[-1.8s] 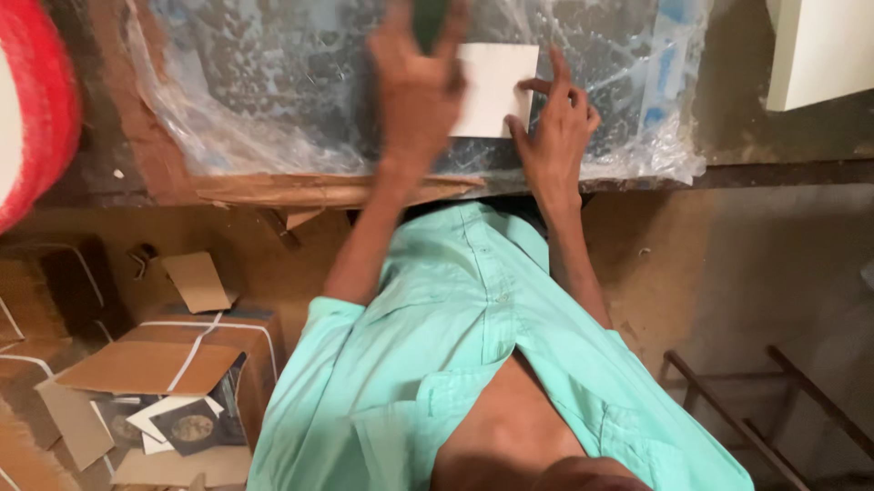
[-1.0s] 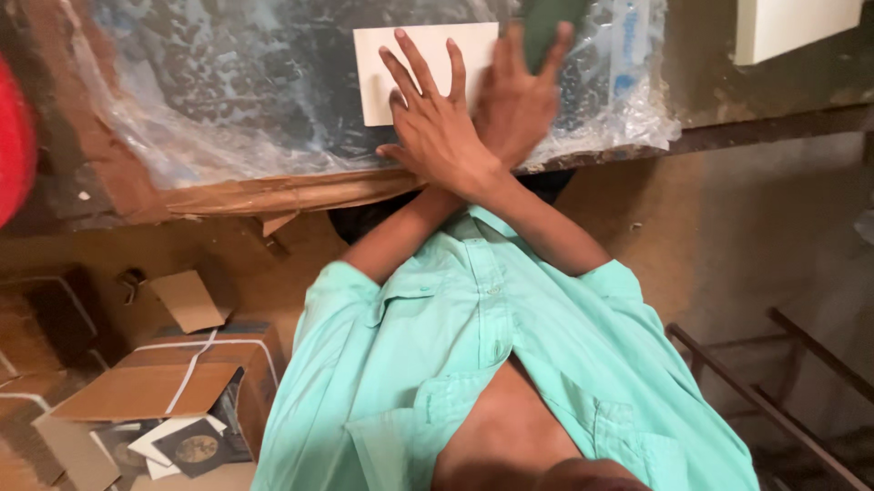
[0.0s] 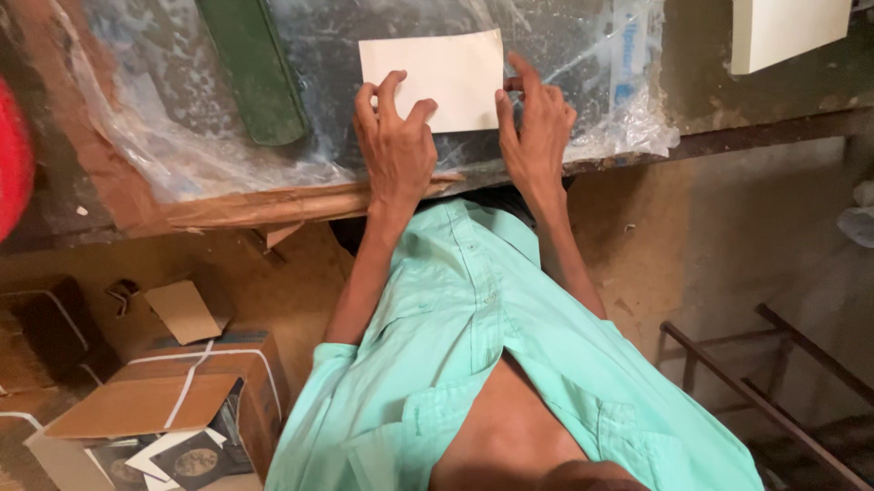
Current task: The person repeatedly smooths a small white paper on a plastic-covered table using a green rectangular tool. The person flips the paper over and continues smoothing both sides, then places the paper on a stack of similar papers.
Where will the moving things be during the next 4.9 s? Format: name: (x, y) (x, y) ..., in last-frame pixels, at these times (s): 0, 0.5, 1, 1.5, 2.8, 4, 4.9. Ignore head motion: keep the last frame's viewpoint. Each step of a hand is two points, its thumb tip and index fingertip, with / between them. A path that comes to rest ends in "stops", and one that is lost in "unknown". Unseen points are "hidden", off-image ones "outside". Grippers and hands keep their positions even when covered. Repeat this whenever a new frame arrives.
green rectangular tool: (254, 61) (254, 61) (254, 61) (460, 73) (219, 45) (247, 63) (332, 46)
small white paper sheet: (432, 82) (405, 88) hidden hidden hidden hidden hidden
small white paper sheet: hidden hidden (411, 97) (411, 97) (411, 97) (431, 85) hidden
left hand: (420, 123)/(432, 109) (333, 126)/(344, 82) (297, 125)/(279, 90) (461, 114)/(464, 51) (267, 61)/(234, 10) (306, 136)/(303, 86) (387, 78)/(352, 15)
right hand: (501, 94)/(513, 60) (410, 103)/(402, 58) (418, 85)/(414, 41) (488, 121)/(515, 56) (465, 101)/(487, 61) (420, 99)/(424, 68) (475, 124)/(497, 63)

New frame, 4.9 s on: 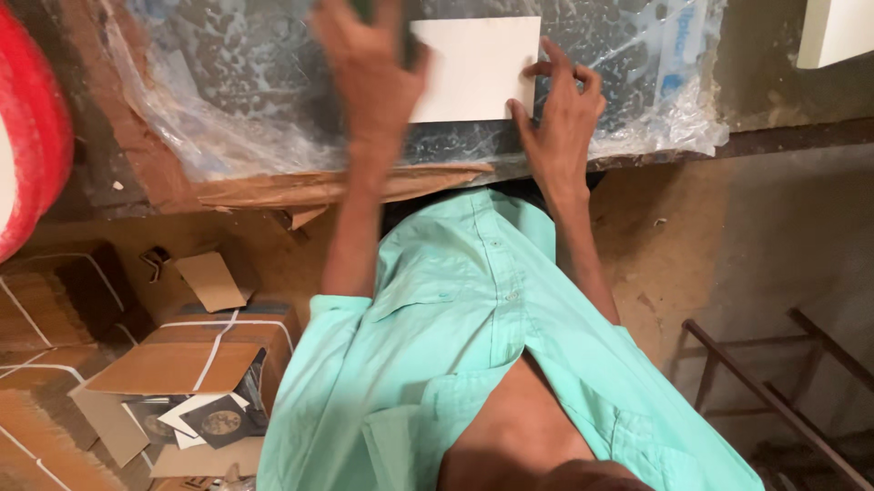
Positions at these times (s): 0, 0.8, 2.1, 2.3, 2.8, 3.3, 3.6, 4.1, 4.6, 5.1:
green rectangular tool: (371, 14) (615, 42) (277, 39) (277, 39) (277, 39) (274, 23) (488, 28) (484, 9) outside (278, 20)
small white paper sheet: (471, 70) (471, 70) (469, 61) (462, 55) (434, 64) hidden hidden hidden hidden hidden
left hand: (424, 51)/outside (606, 85)/(637, 18) (444, 114)/(454, 115) (403, 104)/(427, 104) (327, 138)/(340, 126) (325, 48)/outside (477, 67)/outside (496, 81)/(477, 29) (508, 48)/outside (411, 76)/(423, 64)
right hand: (513, 105)/(545, 41) (405, 127)/(444, 74) (545, 60)/(550, 41) (528, 66)/(518, 44) (443, 68)/(468, 54) (447, 109)/(454, 46) (514, 105)/(559, 38) (400, 173)/(432, 80) (512, 80)/(548, 23) (540, 79)/(558, 36)

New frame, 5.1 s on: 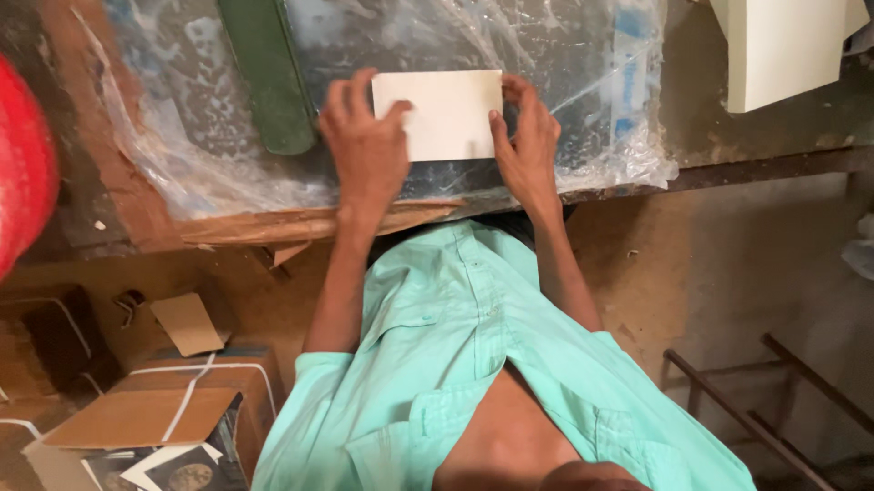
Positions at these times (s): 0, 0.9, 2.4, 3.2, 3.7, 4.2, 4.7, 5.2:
green rectangular tool: (265, 68) (265, 68) (579, 94) (267, 89) (267, 89) (267, 89) (267, 89) (451, 88)
small white paper sheet: (438, 115) (396, 24) hidden hidden hidden hidden hidden hidden
left hand: (385, 116)/(396, 105) (297, 134)/(313, 106) (567, 130)/(592, 77) (402, 134)/(410, 126) (409, 142)/(419, 130) (303, 146)/(321, 113) (283, 124)/(265, 94) (448, 128)/(450, 73)
right hand: (499, 116)/(511, 80) (407, 97)/(427, 61) (406, 158)/(429, 99) (489, 110)/(504, 79) (495, 98)/(497, 80) (401, 123)/(400, 89) (386, 85)/(402, 40) (466, 139)/(503, 75)

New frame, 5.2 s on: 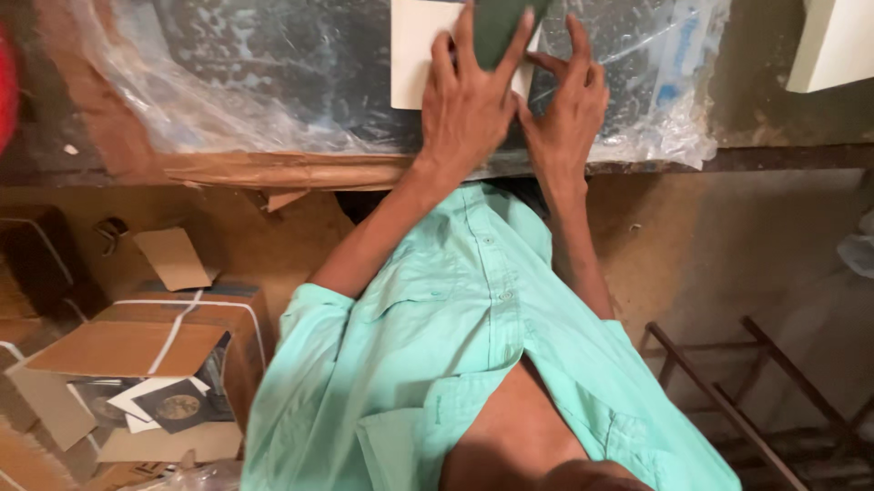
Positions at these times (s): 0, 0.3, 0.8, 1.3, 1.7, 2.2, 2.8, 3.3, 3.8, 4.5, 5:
green rectangular tool: (500, 30) (310, 31) (637, 41) outside (275, 14) (275, 14) (275, 14) (275, 14) (275, 14) (259, 9) outside
small white paper sheet: (423, 48) (423, 48) (423, 48) (423, 48) (423, 48) (423, 48) (423, 48) (497, 31) (478, 33) hidden hidden
left hand: (491, 78)/(509, 12) (372, 66)/outside (614, 92)/(654, 32) (312, 27)/outside (439, 87)/(459, 79) (439, 87)/(458, 77) (437, 87)/(458, 80) (436, 90)/(456, 81) (363, 79)/(387, 58) (314, 15)/outside (404, 0)/outside
right hand: (510, 94)/(572, 22) (464, 138)/(530, 33) (431, 100)/(474, 20) (529, 68)/(551, 32) (532, 67)/(577, 19) (529, 57)/(554, 20) (535, 64)/(556, 33) (541, 53)/(558, 31) (469, 49)/(454, 29) (424, 76)/outside (515, 99)/(566, 13)

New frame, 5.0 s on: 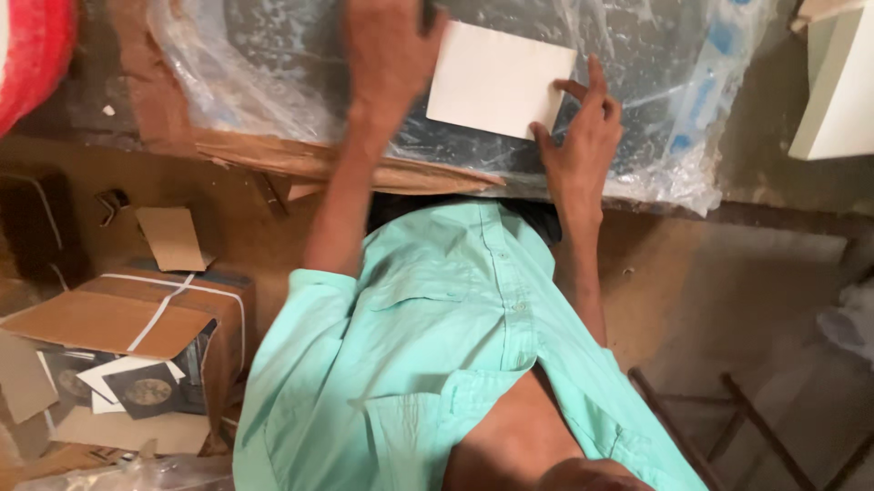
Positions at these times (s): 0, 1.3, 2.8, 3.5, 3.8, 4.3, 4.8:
green rectangular tool: (403, 11) outside outside outside outside (368, 40) (682, 99)
small white paper sheet: (500, 80) (500, 80) (501, 77) outside hidden hidden hidden
left hand: (448, 22)/(425, 0) (399, 38)/outside (461, 87)/(471, 77) (336, 69)/(350, 60) (350, 31)/outside (406, 75)/(405, 2) (638, 139)/(692, 97)
right hand: (535, 127)/(595, 56) (561, 90)/(591, 47) (576, 86)/(565, 86) (468, 35)/outside (488, 100)/(517, 48) (534, 129)/(589, 80) (462, 121)/(487, 69)

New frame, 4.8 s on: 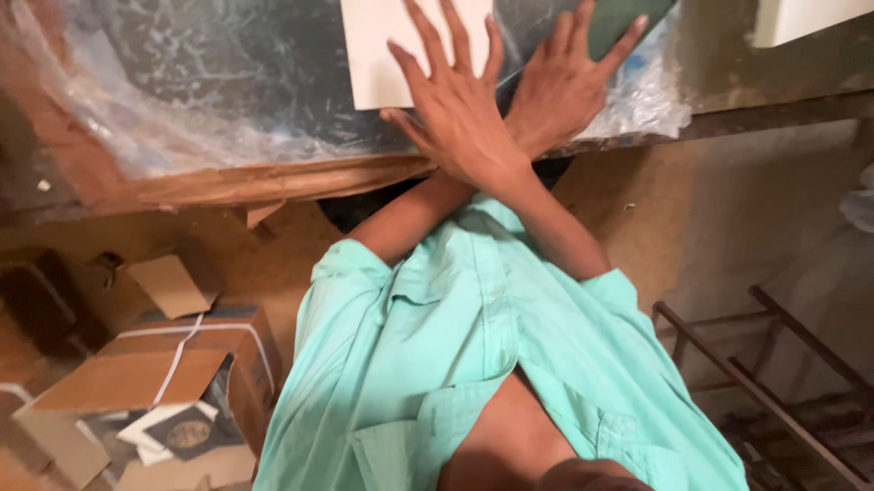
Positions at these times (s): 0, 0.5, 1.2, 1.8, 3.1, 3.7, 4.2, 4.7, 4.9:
green rectangular tool: (617, 27) (204, 10) (223, 32) (223, 32) (223, 32) (223, 32) (206, 14) (406, 5) (454, 4)
small white paper sheet: (410, 49) (410, 49) (410, 49) (410, 49) (435, 60) (420, 49) hidden hidden hidden
left hand: (590, 80)/(634, 21) (252, 40)/outside (392, 96)/(402, 84) (393, 90)/(400, 80) (437, 69)/(419, 65) (323, 64)/(316, 72) (250, 18)/outside unknown
right hand: (393, 109)/(401, 50) (489, 56)/(499, 27) (498, 36)/(504, 8) (498, 10)/(514, 8) (468, 70)/(477, 34) (408, 69)/(441, 25) (368, 34)/outside (476, 101)/(506, 28) (474, 90)/(508, 22)

